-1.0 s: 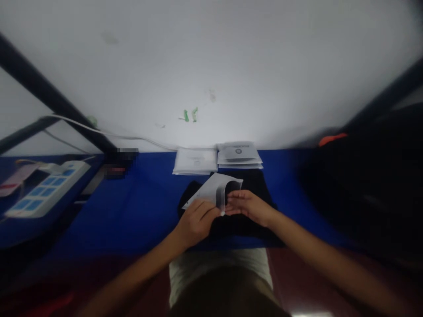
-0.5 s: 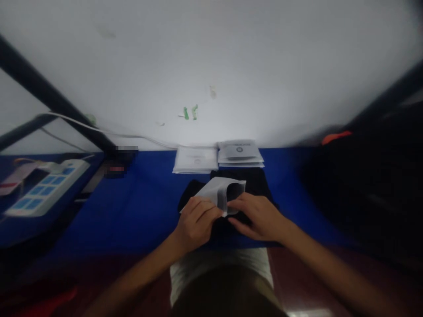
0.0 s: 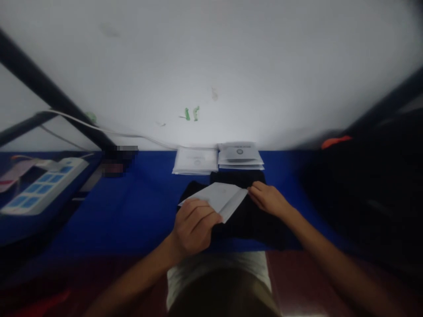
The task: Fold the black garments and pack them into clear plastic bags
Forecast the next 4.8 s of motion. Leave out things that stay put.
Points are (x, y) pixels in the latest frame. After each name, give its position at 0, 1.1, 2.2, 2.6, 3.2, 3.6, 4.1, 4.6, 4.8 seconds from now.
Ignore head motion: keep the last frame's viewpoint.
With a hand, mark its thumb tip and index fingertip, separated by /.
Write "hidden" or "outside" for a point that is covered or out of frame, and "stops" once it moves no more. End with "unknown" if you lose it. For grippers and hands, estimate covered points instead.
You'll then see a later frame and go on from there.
clear plastic bag with black garment: (217, 201) (237, 153) (240, 150) stops
black garment: (246, 217) (246, 217) (234, 207) (237, 203) (231, 208) (236, 218) (248, 208) (264, 200) (250, 217)
left hand: (214, 218)/(222, 220) (197, 237)/(200, 236) (209, 176)/(205, 174) (218, 175)/(220, 175) (184, 200)/(178, 189) (209, 197)/(211, 186) (234, 193)/(231, 186) (254, 204)/(255, 183) (229, 177)/(229, 168)
right hand: (250, 194)/(249, 196) (228, 168)/(228, 155) (261, 182)/(266, 181) (262, 177)/(260, 175) (262, 203)/(263, 205) (227, 202)/(220, 180) (288, 206)/(269, 199) (259, 217)/(245, 192) (246, 214)/(239, 199)

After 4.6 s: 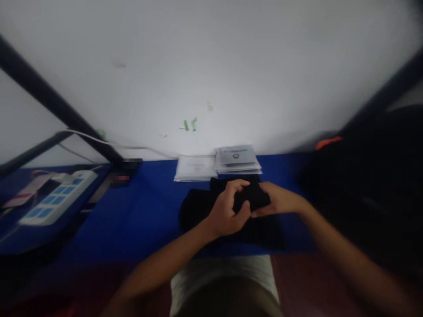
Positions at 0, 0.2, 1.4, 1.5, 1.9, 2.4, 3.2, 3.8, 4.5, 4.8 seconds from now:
black garment: (250, 199) (238, 214) (243, 219) (243, 217) (244, 221) (236, 227) (237, 237) (232, 220) (221, 213) (219, 208)
clear plastic bag with logo: (196, 167) (196, 167) (197, 210) (197, 210) (198, 212) (194, 214) (192, 215) (198, 205) stops
left hand: (248, 205)/(247, 185) (224, 182)/(224, 173) (207, 212)/(211, 213) (208, 213)/(211, 218) (211, 222)/(203, 227) (216, 211)/(205, 219) (222, 218)/(208, 224) (221, 227)/(210, 230) (207, 236)/(206, 232) (210, 237)/(209, 235)
right hand: (254, 218)/(241, 195) (242, 216)/(236, 203) (245, 203)/(248, 203) (246, 201)/(248, 203) (246, 209)/(244, 201) (233, 219)/(229, 209) (232, 225)/(228, 221) (222, 204)/(222, 196) (219, 207)/(213, 191) (219, 203)/(215, 192)

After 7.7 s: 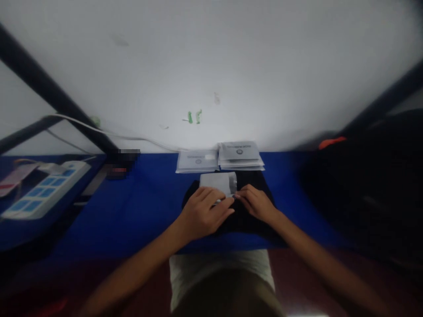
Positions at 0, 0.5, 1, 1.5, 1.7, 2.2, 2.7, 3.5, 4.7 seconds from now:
clear plastic bag with logo: (215, 188) (208, 189) (213, 196) (238, 152) (239, 153) (242, 149) stops
black garment: (241, 220) (241, 220) (241, 220) (241, 220) (241, 220) (241, 220) (234, 208) (234, 195) (252, 194)
left hand: (230, 209)/(233, 201) (219, 198)/(225, 200) (218, 213)/(228, 212) (212, 234)/(217, 219) (208, 232)/(217, 220) (198, 250)/(204, 246) (191, 224)/(192, 222) (215, 177)/(216, 177) (230, 197)/(229, 186)
right hand: (239, 197)/(236, 194) (234, 198)/(229, 197) (228, 196)/(221, 188) (235, 165)/(231, 148) (231, 170)/(229, 152) (226, 231)/(218, 201) (279, 236)/(269, 234) (265, 180)/(261, 180) (257, 194)/(252, 187)

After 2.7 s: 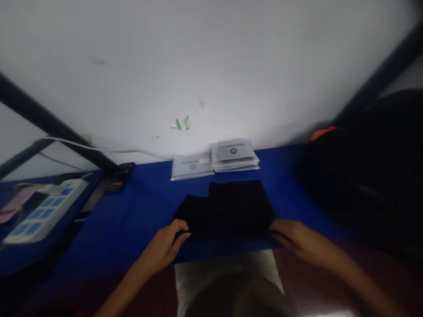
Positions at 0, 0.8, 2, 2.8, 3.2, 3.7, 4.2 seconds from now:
black garment: (226, 211) (229, 198) (240, 197) (248, 201) (226, 190) (225, 193) (226, 188)
clear plastic bag with logo: (192, 166) (192, 166) (192, 166) (192, 166) (193, 166) (192, 167) (188, 187)
left hand: (186, 231)/(187, 230) (209, 181)/(210, 181) (221, 201)/(219, 190) (238, 192)/(235, 174) (197, 174)/(197, 170) (184, 177)/(186, 177) (192, 198)/(199, 194)
right hand: (277, 236)/(266, 234) (260, 180)/(256, 179) (249, 195)/(244, 188) (250, 200)/(234, 182) (227, 192)/(222, 181) (229, 198)/(222, 182) (231, 194)/(223, 176)

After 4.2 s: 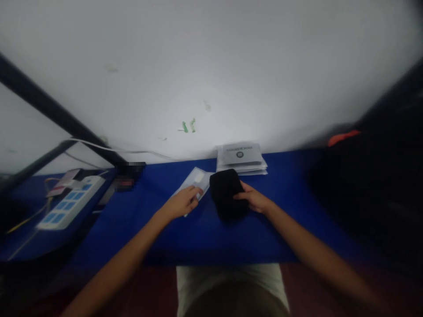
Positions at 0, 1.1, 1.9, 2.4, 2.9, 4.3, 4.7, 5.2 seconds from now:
black garment: (229, 195) (238, 222) (233, 203) (230, 197) hidden hidden hidden hidden
clear plastic bag with logo: (192, 189) (205, 204) (210, 195) (215, 203) (214, 205) (201, 199) (211, 216) (242, 162)
left hand: (195, 201)/(202, 197) (224, 215)/(212, 224) (220, 230)/(219, 226) (235, 226)/(236, 230) (233, 227)/(233, 230) (212, 215)/(219, 215) (228, 221)/(236, 222) (218, 190)/(221, 181)
right hand: (234, 200)/(228, 180) (234, 216)/(222, 204) (229, 195)/(226, 188) (225, 200)/(225, 187) (219, 210)/(220, 188) (224, 211)/(224, 212) (225, 213)/(218, 198) (247, 160)/(238, 158)

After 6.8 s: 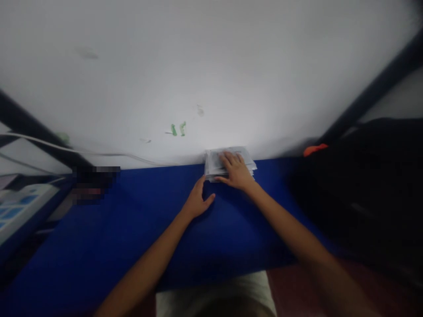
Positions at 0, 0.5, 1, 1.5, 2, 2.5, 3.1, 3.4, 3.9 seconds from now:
left hand: (213, 194)/(207, 176) (208, 188)/(206, 182) (210, 189)/(210, 189) stops
right hand: (215, 177)/(220, 156) (220, 195)/(228, 201) (220, 194)/(228, 199) (221, 195)/(228, 199) (221, 194)/(228, 199) (221, 195)/(228, 199) (221, 194)/(228, 199) (221, 193)/(228, 197) (239, 169)/(239, 175)

